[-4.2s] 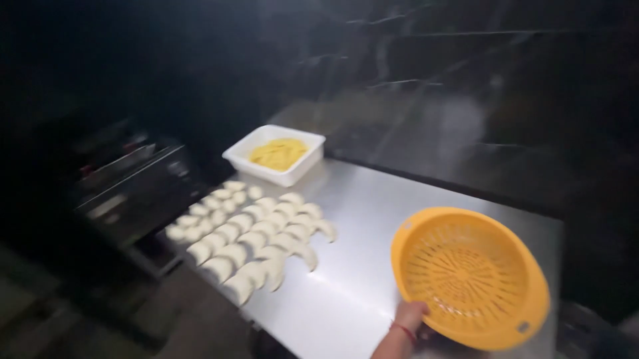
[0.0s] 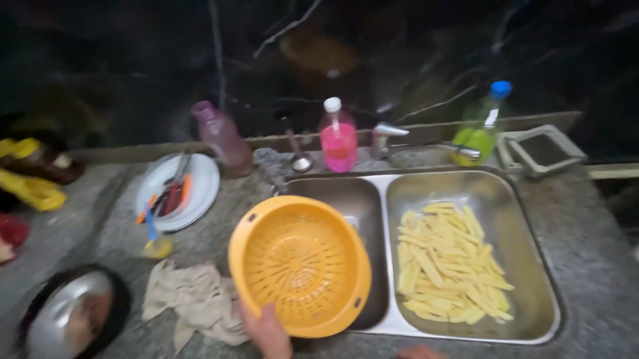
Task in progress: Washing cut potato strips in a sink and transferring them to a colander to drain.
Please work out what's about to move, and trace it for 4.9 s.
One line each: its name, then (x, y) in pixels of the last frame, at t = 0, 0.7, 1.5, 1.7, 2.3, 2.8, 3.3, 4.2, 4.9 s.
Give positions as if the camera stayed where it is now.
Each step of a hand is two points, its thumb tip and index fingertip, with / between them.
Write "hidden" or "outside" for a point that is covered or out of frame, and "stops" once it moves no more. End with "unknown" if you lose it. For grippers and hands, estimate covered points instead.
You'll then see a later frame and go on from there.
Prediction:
orange plastic colander: (300, 266) (311, 246) (318, 250) (332, 240) (471, 226) (465, 215) (465, 215) (469, 235) (456, 220)
beige dishcloth: (195, 301) (195, 301) (195, 301) (195, 301) (195, 301) (195, 301) (331, 276) (444, 212) (449, 215)
left hand: (268, 305)/(245, 282) (287, 283)/(270, 259) (298, 287)/(274, 272) (309, 281)/(286, 264) (408, 231)/(388, 218) unknown
right hand: (399, 355)/(398, 357) (420, 129)/(420, 130) (475, 198)/(471, 202) (483, 183)/(476, 195) (515, 220)/(521, 218) (464, 176)/(462, 186) (457, 222)/(427, 212) (444, 212)/(456, 194) (460, 224)/(443, 207)

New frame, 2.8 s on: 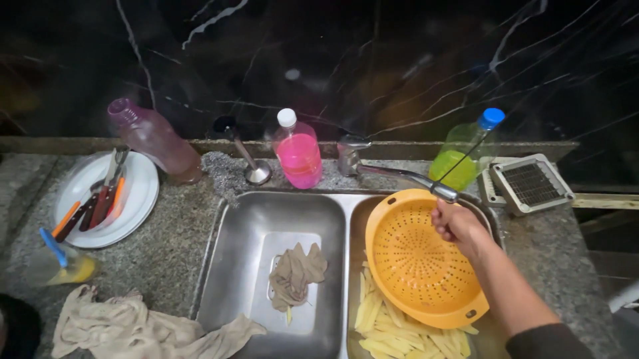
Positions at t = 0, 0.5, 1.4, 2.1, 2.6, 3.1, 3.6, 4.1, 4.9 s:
orange plastic colander: (427, 259) (427, 259) (437, 275) (424, 259) (415, 242) (427, 235) (414, 250) (422, 247) (478, 283)
beige dishcloth: (145, 329) (285, 299) (416, 236) (421, 243) (453, 317) (448, 257) (466, 245) (389, 291) (447, 353)
right hand: (440, 203)/(437, 214) (415, 288)/(388, 256) (412, 244)/(429, 222) (429, 260)/(412, 239) (458, 321)/(446, 313) (451, 235)/(452, 228) (423, 258)/(412, 248) (387, 280)/(385, 262) (553, 289)/(552, 287)

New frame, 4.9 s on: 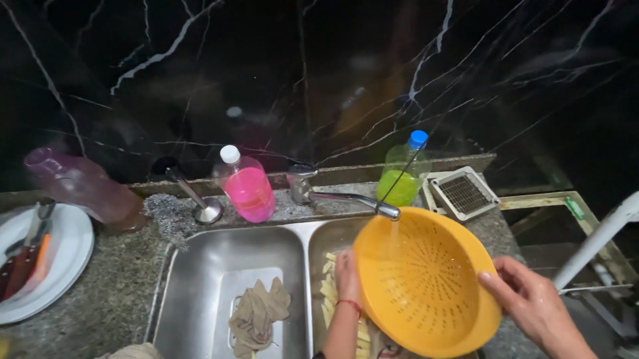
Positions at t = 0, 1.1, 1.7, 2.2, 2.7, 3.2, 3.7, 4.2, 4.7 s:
orange plastic colander: (426, 282) (347, 257) (378, 279) (399, 266) (253, 273) (230, 296) (225, 296) stops
beige dishcloth: (399, 354) (399, 354) (399, 354) (399, 354) (390, 350) (434, 349) (462, 247) (469, 245) (469, 245)
pile of cut potato strips: (344, 309) (344, 309) (344, 309) (344, 309) (344, 309) (344, 309) (344, 309) (376, 301) (375, 301)
left hand: (346, 251)/(353, 251) (315, 286)/(302, 271) (302, 279)/(314, 279) (340, 283)/(336, 274) (203, 328)/(188, 314) (212, 348)/(208, 338) (326, 326)/(313, 307) (368, 287)/(360, 270) (348, 268)/(349, 260)
right hand: (482, 275)/(482, 274) (384, 242)/(384, 242) (438, 250)/(433, 258) (467, 252)/(459, 255) (404, 328)/(401, 294) (461, 344)/(464, 323) (497, 249)/(504, 240) (395, 311)/(387, 276) (392, 252)/(393, 243)

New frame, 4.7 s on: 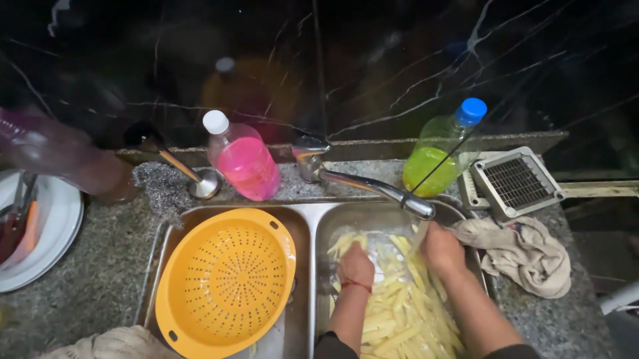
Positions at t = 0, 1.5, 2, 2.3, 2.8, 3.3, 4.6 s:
pile of cut potato strips: (397, 304) (408, 305) (396, 306) (406, 314) (398, 313) (398, 313) (409, 299)
handful of potato strips: hidden hidden hidden hidden (410, 254) (331, 238) (223, 278)
left hand: (367, 254)/(369, 245) (374, 241)/(365, 235) (365, 237)/(356, 235) (363, 236)/(360, 239) (402, 231)/(407, 227) (345, 239)/(335, 223) (401, 276)/(393, 262)
right hand: (421, 244)/(422, 232) (430, 259)/(434, 245) (398, 247)/(405, 242) (422, 252)/(424, 235) (436, 247)/(434, 233) (425, 242)/(425, 231) (426, 259)/(446, 247)

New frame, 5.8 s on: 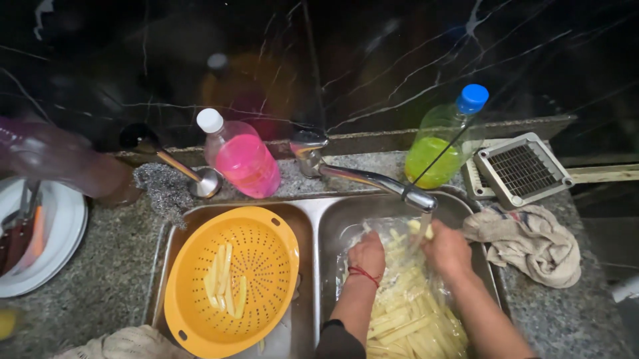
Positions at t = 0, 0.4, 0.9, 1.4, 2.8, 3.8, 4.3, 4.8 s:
pile of cut potato strips: (407, 304) (393, 310) (390, 311) (404, 297) (407, 290) (402, 288) (398, 294) (397, 286)
handful of potato strips: hidden (261, 257) (252, 274) stops
left hand: (373, 246)/(373, 238) (279, 250)/(282, 244) (333, 274)/(333, 261) (378, 242)/(381, 233) (376, 274)/(373, 238) (391, 244)/(386, 236) (376, 231)/(379, 230) (386, 260)/(369, 243)
right hand: (421, 239)/(434, 230) (377, 273)/(395, 253) (407, 243)/(410, 232) (409, 268)/(410, 236) (423, 269)/(401, 241) (422, 267)/(414, 250) (422, 257)/(423, 248) (394, 271)/(405, 247)

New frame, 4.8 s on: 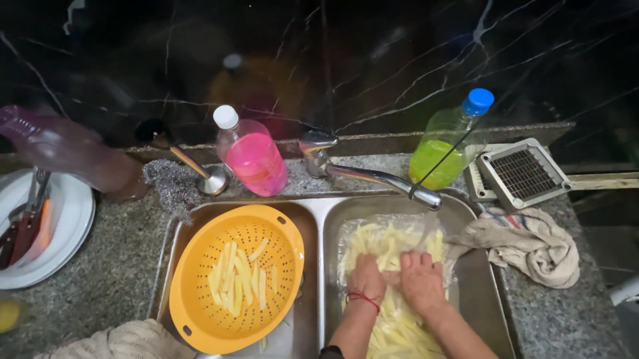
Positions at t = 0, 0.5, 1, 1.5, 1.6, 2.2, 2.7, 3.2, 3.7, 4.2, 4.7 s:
pile of cut potato strips: (395, 287) (396, 292) (396, 301) (395, 301) (392, 301) (398, 293) (398, 294) (392, 289) (392, 289) (392, 289) (396, 299)
handful of potato strips: hidden (380, 248) (246, 248) (247, 275) (247, 275) (247, 275) (247, 275) (247, 275) (247, 275) hidden hidden
handful of potato strips: hidden hidden hidden hidden hidden hidden (405, 256) (444, 261) (353, 267) (255, 262) (242, 274)
left hand: (385, 262)/(367, 245) (391, 267)/(381, 260) (265, 243)/(263, 245) (388, 330)/(372, 297) (399, 330)/(382, 292) (374, 276)/(380, 262) (386, 259)/(388, 248) (439, 241)/(438, 229) (345, 265)/(340, 254) (228, 272)/(224, 258) (385, 314)/(375, 286)
right hand: (392, 272)/(404, 249) (399, 257)/(405, 245) (344, 246)/(355, 237) (414, 313)/(439, 286) (409, 324)/(433, 278) (409, 302)/(407, 273) (410, 261)/(408, 236) (441, 246)/(441, 243) (368, 259)/(371, 257) (307, 241)/(300, 229) (404, 306)/(403, 263)

